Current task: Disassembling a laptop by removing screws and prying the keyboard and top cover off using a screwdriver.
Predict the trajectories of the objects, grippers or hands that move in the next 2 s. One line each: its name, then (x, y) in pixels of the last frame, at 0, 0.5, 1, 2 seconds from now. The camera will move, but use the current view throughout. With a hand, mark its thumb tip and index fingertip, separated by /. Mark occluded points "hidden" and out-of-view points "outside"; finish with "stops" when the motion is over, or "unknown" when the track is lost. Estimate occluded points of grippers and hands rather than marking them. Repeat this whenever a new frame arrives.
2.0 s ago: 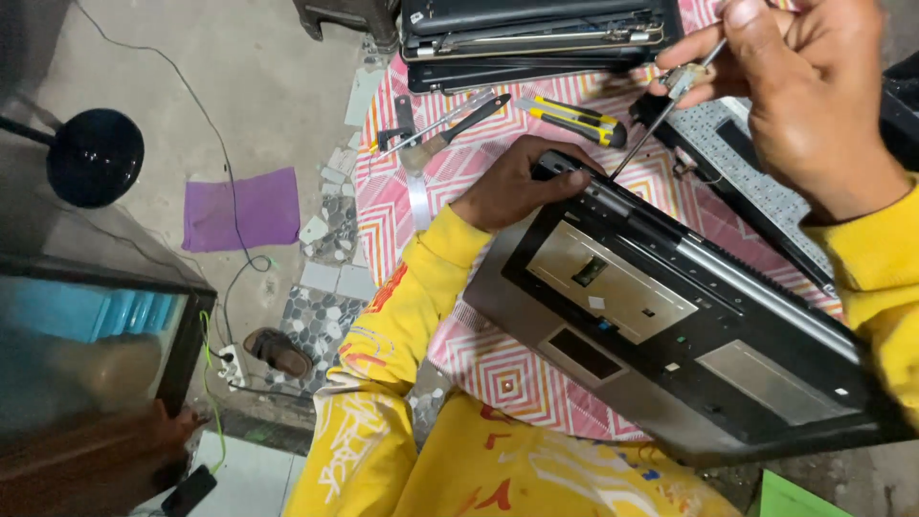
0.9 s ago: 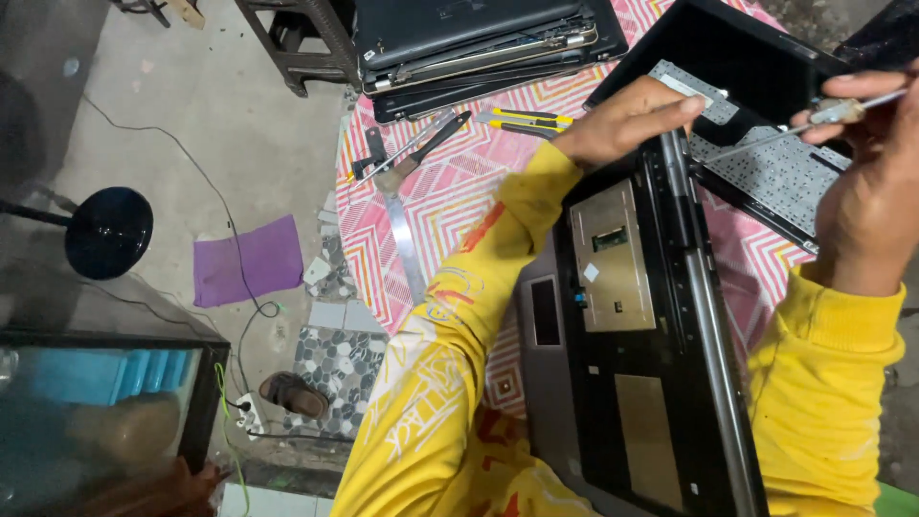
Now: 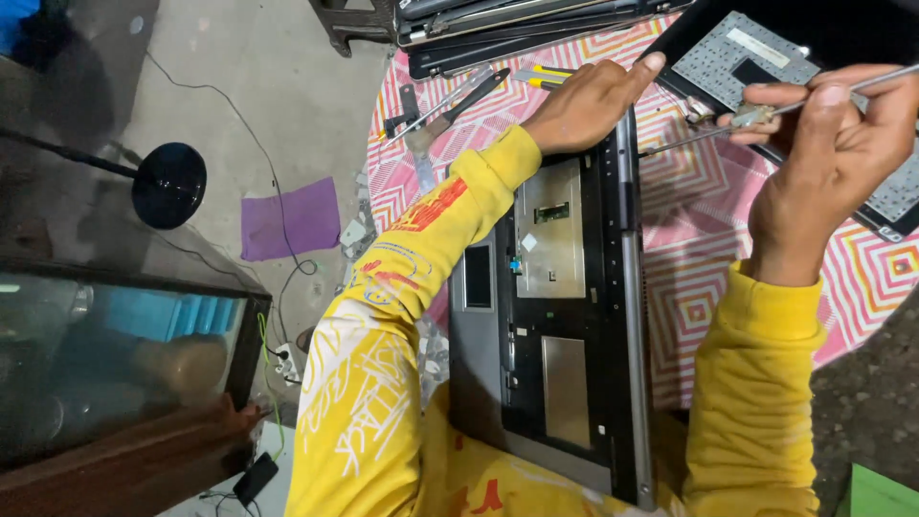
long blue-handled screwdriver: (854, 86) (870, 99) (837, 189) (844, 185)
left hand: (659, 58)/(601, 94) (638, 102)/(615, 127) (646, 157)/(618, 167) (708, 203)/(680, 193)
right hand: (841, 77)/(831, 86) (805, 107)/(785, 128) (762, 187)/(754, 190) (795, 186)/(798, 193)

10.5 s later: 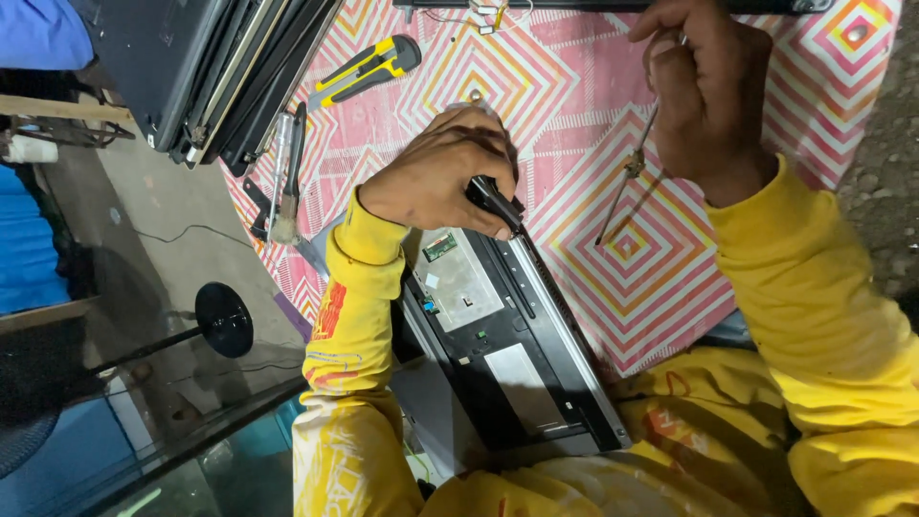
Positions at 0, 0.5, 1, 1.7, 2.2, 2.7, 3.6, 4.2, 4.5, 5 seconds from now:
long blue-handled screwdriver: (655, 112) (655, 112) (626, 189) (588, 222) stops
small black hinge piece: (495, 204) (430, 192) (441, 228) (431, 212) (422, 210) (428, 207) (439, 206) (417, 194) (412, 189) (421, 184)
black ASUS screen panel with keyboard: (603, 4) (603, 4) (603, 4) (603, 4) (603, 4) outside (626, 13) (643, 18) (650, 20) (661, 15)
left hand: (504, 247)/(509, 205) (459, 225)/(450, 181) (465, 259)/(460, 215) (457, 224)/(448, 212) (448, 225)/(441, 214) (450, 220)/(447, 199) (462, 234)/(457, 191) (393, 195)/(433, 195) (382, 175)/(409, 204) (395, 173)/(409, 206)
right hand: (673, 43)/(639, 40) (649, 88)/(615, 86) (621, 200)/(618, 202) (596, 159)/(602, 147) (485, 39)/(490, 14) (498, 34)/(520, 38) (515, 97)/(540, 97) (527, 104)/(529, 100) (525, 102)/(526, 98) (539, 96)/(519, 94)

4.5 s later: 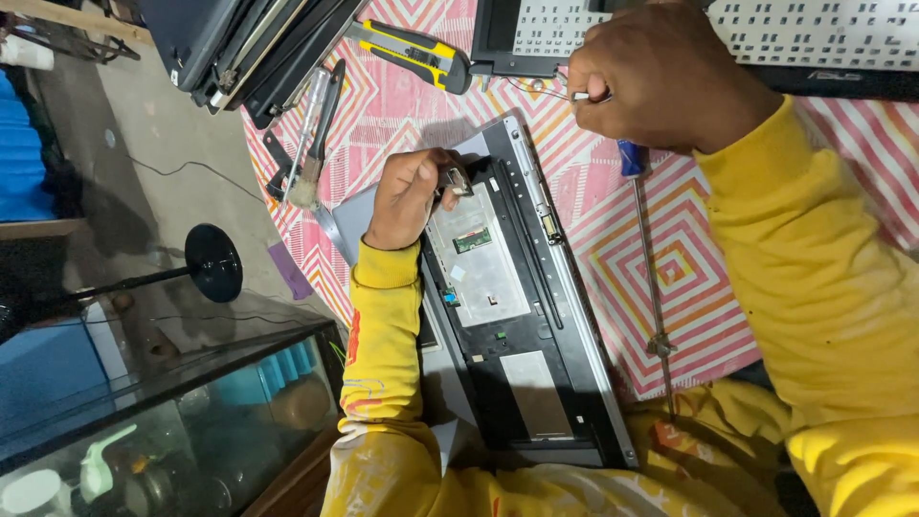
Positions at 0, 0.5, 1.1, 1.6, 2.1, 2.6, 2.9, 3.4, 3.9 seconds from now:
small black hinge piece: (455, 181) (465, 176) (470, 183) stops
black ASUS screen panel with keyboard: (747, 40) (753, 41) (714, 42) stops
left hand: (429, 163)/(448, 195) (442, 162)/(446, 197) (456, 171)/(455, 198) (461, 170)/(461, 195) (472, 181)/(475, 186) stops
right hand: (589, 105)/(589, 101) (606, 102)/(583, 95) (599, 47)/(587, 52) (575, 53)/(584, 55) (579, 38)/(591, 45) (589, 80)/(577, 75) (589, 84)/(581, 76) (592, 85)/(572, 81) (579, 80)/(569, 75)

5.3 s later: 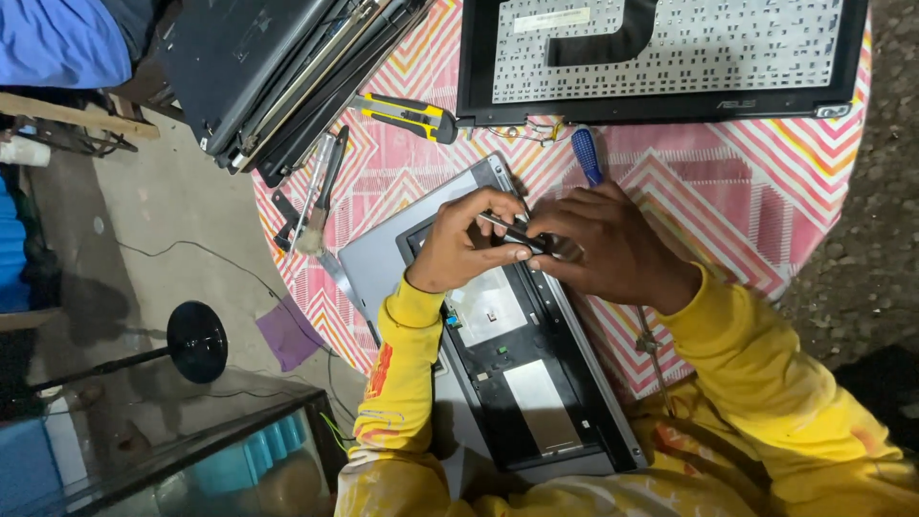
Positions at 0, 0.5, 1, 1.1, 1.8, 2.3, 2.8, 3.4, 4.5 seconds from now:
small black hinge piece: (517, 234) (525, 231) (539, 227) (542, 229) (553, 220) (552, 223) (549, 227) (540, 229) (535, 239)
left hand: (529, 252)/(521, 212) (534, 248)/(518, 186) (549, 239)/(525, 174) (551, 239)/(526, 175) (546, 233)/(523, 181) (551, 243)/(525, 186) (551, 248)/(524, 191) (549, 256)/(523, 194) (524, 224)/(523, 195)
right hand: (529, 262)/(527, 235) (534, 256)/(540, 233) (551, 249)/(555, 231) (554, 246)/(558, 235) (564, 231)/(573, 219) (553, 233)/(564, 220) (550, 242)/(560, 228) (548, 251)/(556, 237) (552, 253)/(545, 237)

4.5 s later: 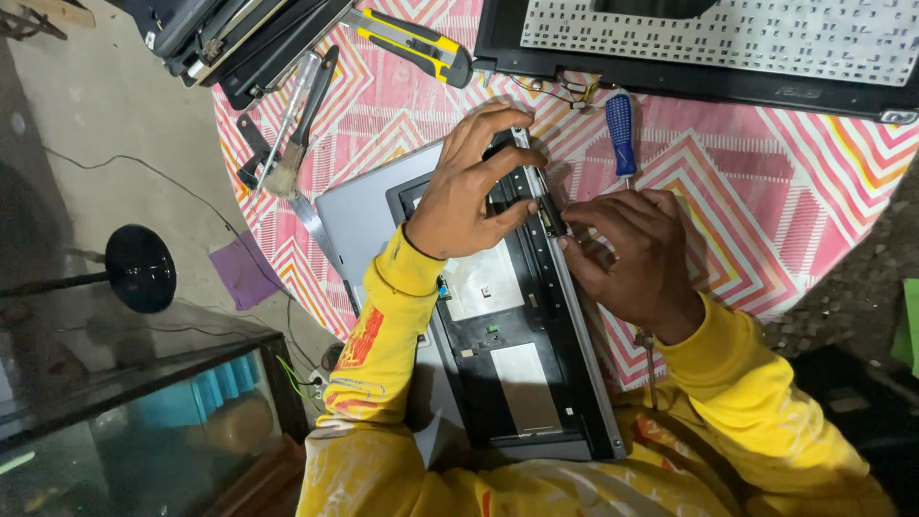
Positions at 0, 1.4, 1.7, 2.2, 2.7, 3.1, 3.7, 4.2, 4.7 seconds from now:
long blue-handled screwdriver: (638, 247) (638, 247) (638, 247) (638, 254) (637, 250) (639, 234) (753, 181) stops
left hand: (540, 196)/(545, 163) (562, 207)/(549, 189) (566, 199)/(554, 190) (566, 199)/(559, 206) (579, 215)/(568, 206) stops
right hand: (568, 234)/(563, 214) (607, 208)/(601, 208) (622, 193)/(644, 144) (604, 177)/(658, 90) (611, 152)/(626, 81) (641, 135)/(663, 77) (918, 153)/(878, 147) (918, 149)/(880, 145) (917, 157)/(874, 150)

